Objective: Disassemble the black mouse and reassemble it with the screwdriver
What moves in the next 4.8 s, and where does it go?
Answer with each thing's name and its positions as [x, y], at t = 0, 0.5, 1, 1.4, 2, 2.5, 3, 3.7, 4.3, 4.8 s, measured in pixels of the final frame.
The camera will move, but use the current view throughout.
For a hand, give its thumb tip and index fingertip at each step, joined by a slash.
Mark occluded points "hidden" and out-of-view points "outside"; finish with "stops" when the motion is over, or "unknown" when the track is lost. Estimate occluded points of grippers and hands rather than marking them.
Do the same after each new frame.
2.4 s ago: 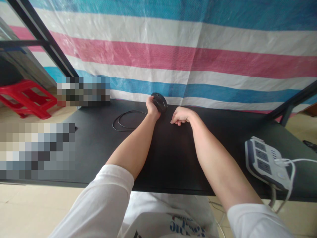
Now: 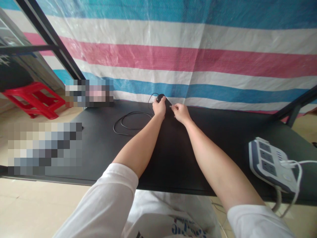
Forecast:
left hand: [165, 96]/[161, 97] [163, 97]/[162, 99] [164, 95]/[163, 98] [163, 93]/[162, 97] [161, 92]/[160, 95] [159, 92]/[161, 95] [171, 99]/[169, 99] [171, 97]/[168, 98] [171, 95]/[167, 97] [167, 93]/[165, 95]
right hand: [171, 105]/[171, 110] [174, 105]/[174, 110] [174, 106]/[174, 110] [173, 106]/[174, 111] [172, 104]/[175, 109] [173, 103]/[175, 102] [175, 102]/[175, 102] [174, 102]/[175, 102] [173, 101]/[175, 103] [177, 92]/[174, 103]

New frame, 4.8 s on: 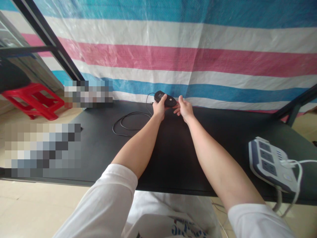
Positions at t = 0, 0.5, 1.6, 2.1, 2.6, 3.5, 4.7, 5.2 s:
small black-handled screwdriver: hidden [188, 113] [182, 91] hidden hidden [184, 98] stops
left hand: [166, 93]/[164, 96] [163, 95]/[163, 97] [164, 97]/[160, 96] [165, 98]/[161, 96] [167, 99]/[163, 98] stops
right hand: [177, 92]/[174, 103] [183, 106]/[186, 107] [179, 90]/[183, 92] unknown

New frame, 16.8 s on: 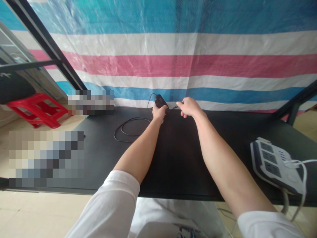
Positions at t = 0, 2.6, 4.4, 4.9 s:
right hand: [177, 103]/[180, 112] [179, 104]/[179, 112] [178, 100]/[180, 111] [178, 103]/[178, 104]

